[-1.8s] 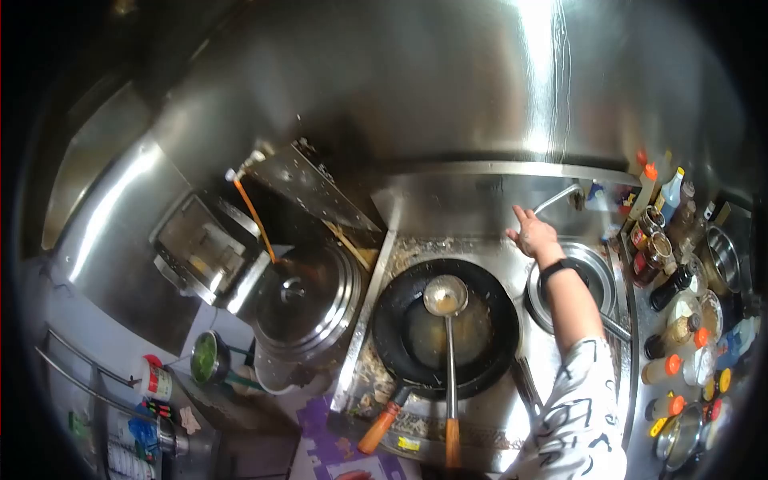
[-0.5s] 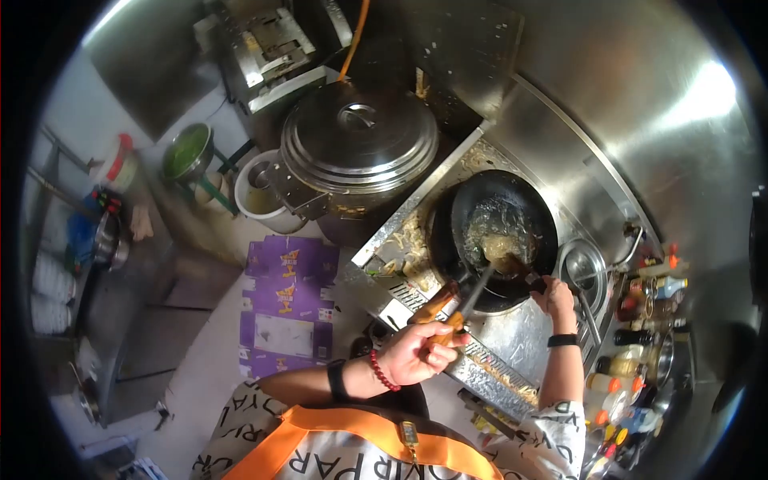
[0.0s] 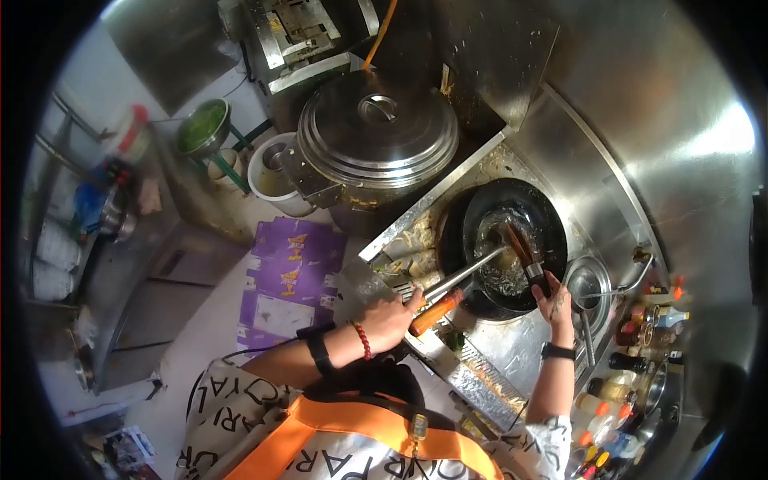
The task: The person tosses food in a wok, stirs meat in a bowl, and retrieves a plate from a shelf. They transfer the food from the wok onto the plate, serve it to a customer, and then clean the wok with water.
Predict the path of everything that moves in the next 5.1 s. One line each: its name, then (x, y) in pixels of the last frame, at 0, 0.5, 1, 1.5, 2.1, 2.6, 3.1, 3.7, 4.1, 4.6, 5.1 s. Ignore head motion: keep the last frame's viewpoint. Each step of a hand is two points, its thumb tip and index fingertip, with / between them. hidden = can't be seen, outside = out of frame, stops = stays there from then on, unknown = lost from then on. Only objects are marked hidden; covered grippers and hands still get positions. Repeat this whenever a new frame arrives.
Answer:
long steel ladle with wooden grip: (462, 275) (431, 247) (393, 266) stops
bamboo wok brush: (526, 256) (494, 255) (483, 274) (508, 288) (534, 269) (518, 301) (541, 289) (507, 278) (505, 275) (527, 273) (522, 253)
left hand: (402, 321)/(418, 291) (363, 319)/(369, 292) (356, 339)/(362, 321) (361, 336)/(361, 323) (439, 331)/(429, 323) (435, 327)/(427, 319) (433, 328)/(426, 301) stops
right hand: (542, 287)/(554, 273) (505, 284)/(516, 266) (497, 303)/(503, 286) (522, 312)/(527, 293) (554, 293)/(559, 278) (540, 322)/(544, 308) (545, 306)/(550, 297) (517, 299)/(523, 285) (512, 298)/(519, 281) (533, 304)/(538, 291) (526, 282)/(532, 275)

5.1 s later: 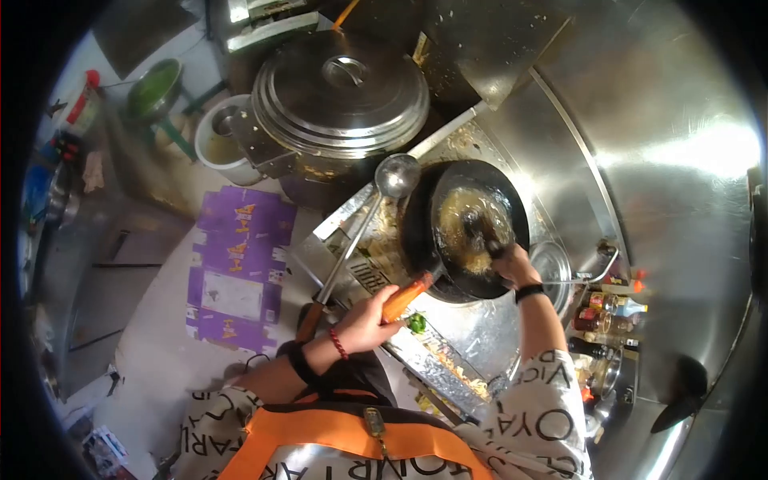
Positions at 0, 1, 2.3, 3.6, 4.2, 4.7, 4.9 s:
bamboo wok brush: (491, 236) (513, 267) (491, 250) (461, 239) (486, 274) (492, 237) (461, 253)
right hand: (494, 267)/(499, 260) (526, 288)/(530, 278) (500, 282)/(505, 266) (472, 266)/(476, 251) (500, 291)/(503, 278) (490, 253)/(495, 246) (471, 267)/(467, 266)

